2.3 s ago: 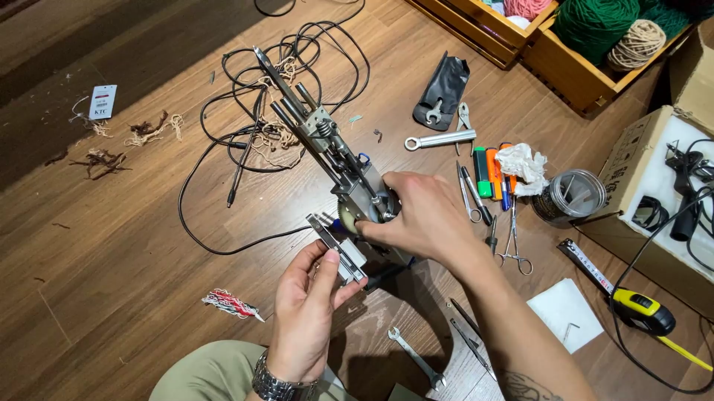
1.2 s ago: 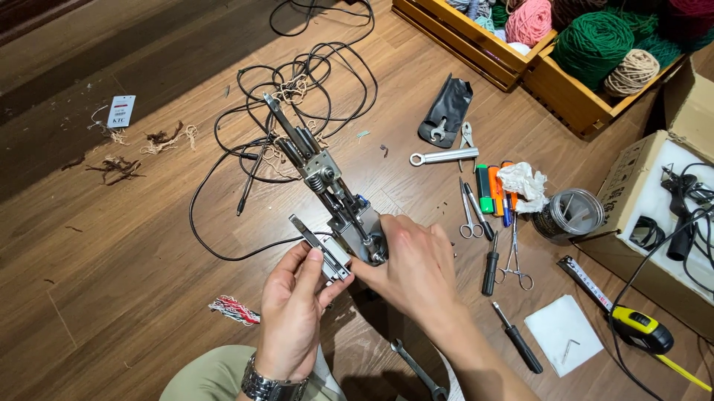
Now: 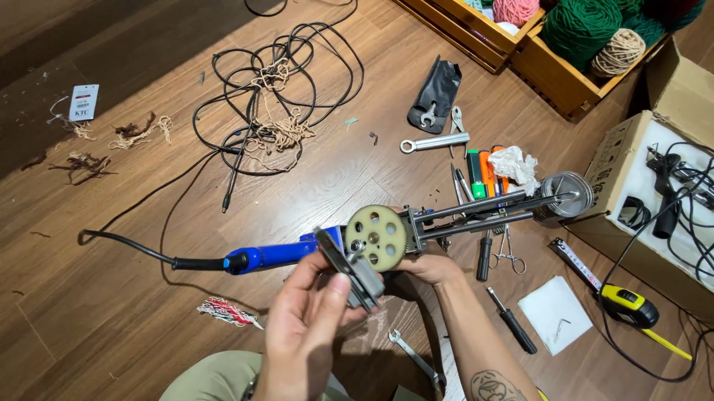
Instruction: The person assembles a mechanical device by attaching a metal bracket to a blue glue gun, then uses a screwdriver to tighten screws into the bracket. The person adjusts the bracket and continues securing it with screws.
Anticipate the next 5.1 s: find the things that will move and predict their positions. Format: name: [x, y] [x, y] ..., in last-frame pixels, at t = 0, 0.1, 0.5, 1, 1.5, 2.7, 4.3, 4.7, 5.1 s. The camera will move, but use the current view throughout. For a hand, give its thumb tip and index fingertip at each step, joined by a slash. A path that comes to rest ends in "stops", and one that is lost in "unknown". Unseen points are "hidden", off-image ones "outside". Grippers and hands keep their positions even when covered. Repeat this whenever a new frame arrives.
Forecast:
tufting gun with blue handle: [374, 236] [374, 239] [368, 243] [366, 237] [366, 228] [374, 201] [369, 225] [365, 233] [357, 238]
metal bracket with slider block: [355, 273] [371, 284] [404, 304] [401, 301] [398, 299] [331, 261] [334, 267] [339, 271] [338, 272]
left hand: [344, 283]/[353, 255] [366, 290]/[373, 271] [399, 306]/[407, 289] [394, 304]/[402, 283] [392, 302]/[401, 283] [321, 266]/[336, 243] [323, 271]/[338, 250] [328, 275]/[341, 252] [329, 279]/[340, 255]
right hand: [386, 267]/[374, 226] [387, 269]/[368, 236] [382, 270]/[361, 254] [376, 265]/[359, 256] [372, 259]/[370, 239] [369, 237]/[391, 195] [376, 259]/[376, 243] [410, 216]/[383, 206] [359, 255]/[351, 231]

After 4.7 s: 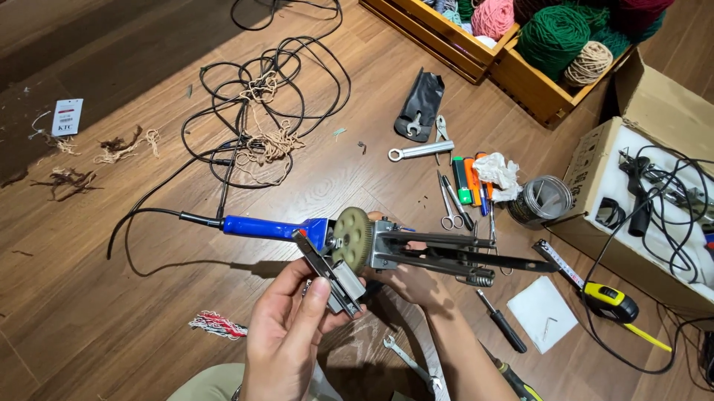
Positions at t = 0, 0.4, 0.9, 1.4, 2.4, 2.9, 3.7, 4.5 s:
metal bracket with slider block: [334, 277] [333, 278] [339, 279] [339, 277] [274, 255] [276, 255] stops
left hand: [323, 281]/[335, 259] [324, 285]/[334, 261] [328, 287]/[335, 262] [326, 281]/[338, 260] [260, 262]/[264, 247] [259, 262]/[264, 247] [262, 262]/[268, 247] [266, 259]/[273, 250]
right hand: [400, 222]/[373, 213] [353, 261]/[343, 238] [360, 267]/[349, 241] [375, 254]/[368, 245] [359, 261]/[371, 253] [368, 264]/[379, 250] [372, 267]/[382, 237] [376, 266]/[383, 256]

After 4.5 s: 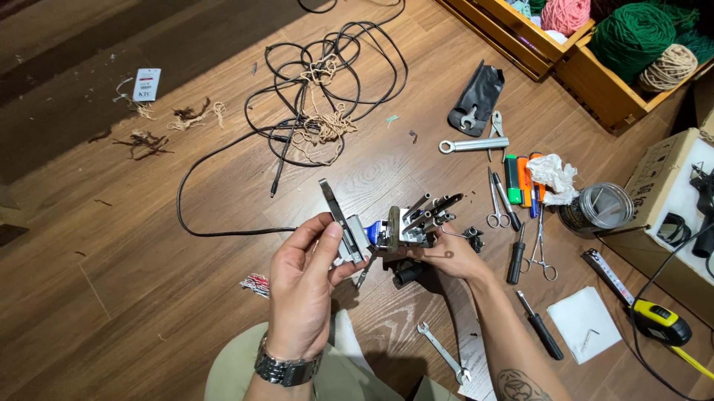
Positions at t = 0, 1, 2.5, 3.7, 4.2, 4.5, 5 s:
metal bracket with slider block: [346, 228] [440, 286] [482, 322] [478, 320] [478, 318] [473, 316] [473, 315]
left hand: [335, 228]/[338, 221] [433, 279]/[431, 268] [480, 316]/[480, 305] [475, 315]/[476, 302] [472, 314]/[474, 301] stops
right hand: [417, 254]/[424, 246] [511, 312]/[516, 289] [472, 314]/[473, 310] [471, 312]/[470, 307] [471, 311]/[472, 308] [496, 302]/[496, 297] [508, 294]/[507, 285]

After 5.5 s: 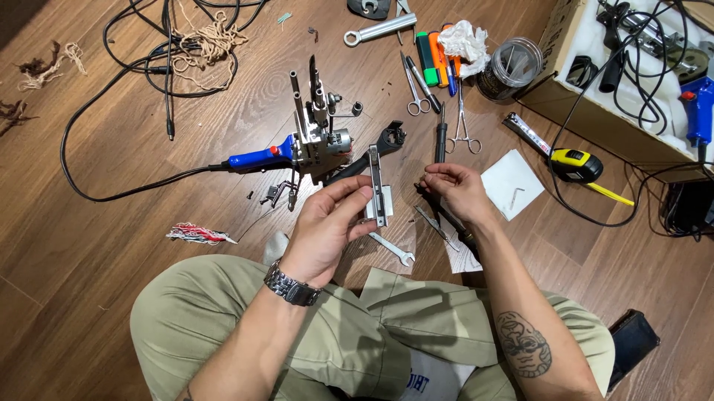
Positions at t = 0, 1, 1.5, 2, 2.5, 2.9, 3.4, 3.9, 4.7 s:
metal bracket with slider block: [378, 194] [377, 196] [377, 195] [387, 199] [397, 200] [402, 198] [406, 194] [399, 188] [340, 181]
left hand: [370, 190]/[374, 180] [368, 193]/[373, 182] [366, 191]/[372, 182] [381, 194]/[384, 189] [394, 196]/[395, 191] [397, 191]/[398, 191] [403, 189]/[402, 185] [393, 185]/[394, 183] [336, 177]/[341, 172]
right hand: [427, 179]/[428, 169] [416, 188]/[417, 177] [406, 202]/[402, 193] [449, 177]/[446, 168] [456, 183]/[455, 174] [456, 181]/[454, 174] [457, 181]/[456, 174] [465, 176]/[463, 169] [491, 223]/[489, 210]

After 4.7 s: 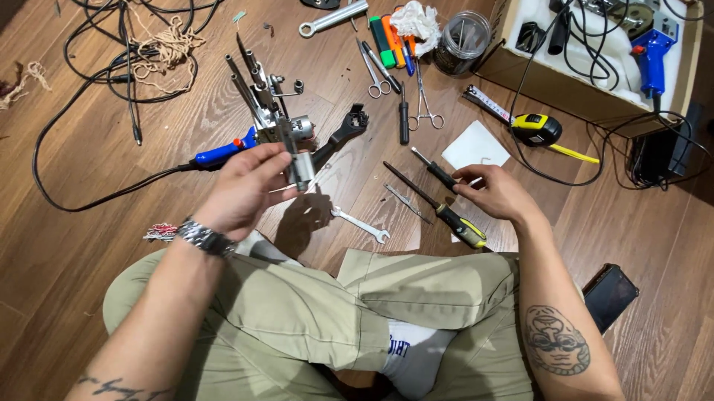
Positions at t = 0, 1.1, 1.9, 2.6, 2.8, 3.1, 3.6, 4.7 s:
tufting gun with blue handle: [268, 131] [268, 131] [268, 131] [270, 132] [273, 127] [265, 105] [248, 101] [248, 101]
metal bracket with slider block: [296, 159] [217, 165] [149, 152] [147, 149] [152, 149] [146, 146] [104, 147] [110, 148]
left hand: [290, 155]/[297, 151] [205, 162]/[212, 161] [133, 149]/[145, 151] [129, 150]/[142, 149] [132, 152]/[145, 149] [131, 149]/[144, 146] [85, 153]/[101, 148] [90, 150]/[107, 148]
right hand: [454, 189]/[453, 178] [439, 226]/[448, 211] [435, 225]/[448, 213] [290, 160]/[290, 101] [284, 152]/[284, 125] [289, 130]/[285, 101] [286, 121]/[288, 104] [254, 171]/[261, 164]

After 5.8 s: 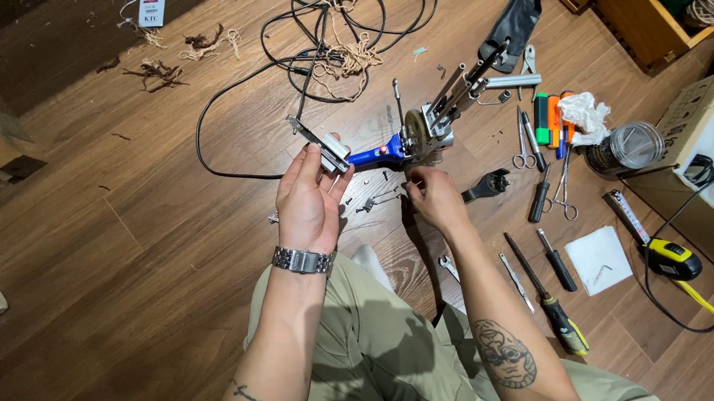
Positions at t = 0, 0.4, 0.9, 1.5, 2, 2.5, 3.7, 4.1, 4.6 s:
metal bracket with slider block: [326, 148] [327, 147] [332, 147] [334, 148] [333, 146] [339, 150] [412, 181] [458, 203] [491, 215]
left hand: [314, 146]/[321, 146] [315, 147]/[322, 146] [321, 145]/[326, 146] [322, 145]/[327, 146] [322, 145]/[327, 144] [327, 146]/[334, 145] [405, 179]/[407, 175] [452, 199]/[450, 197] [487, 211]/[484, 207]
right hand: [407, 185]/[405, 176] [409, 187]/[409, 178] [416, 193]/[416, 180] [409, 195]/[407, 190] [411, 187]/[410, 185] [362, 221]/[359, 220] [497, 229]/[494, 216] [576, 250]/[572, 240] [551, 254]/[547, 245]

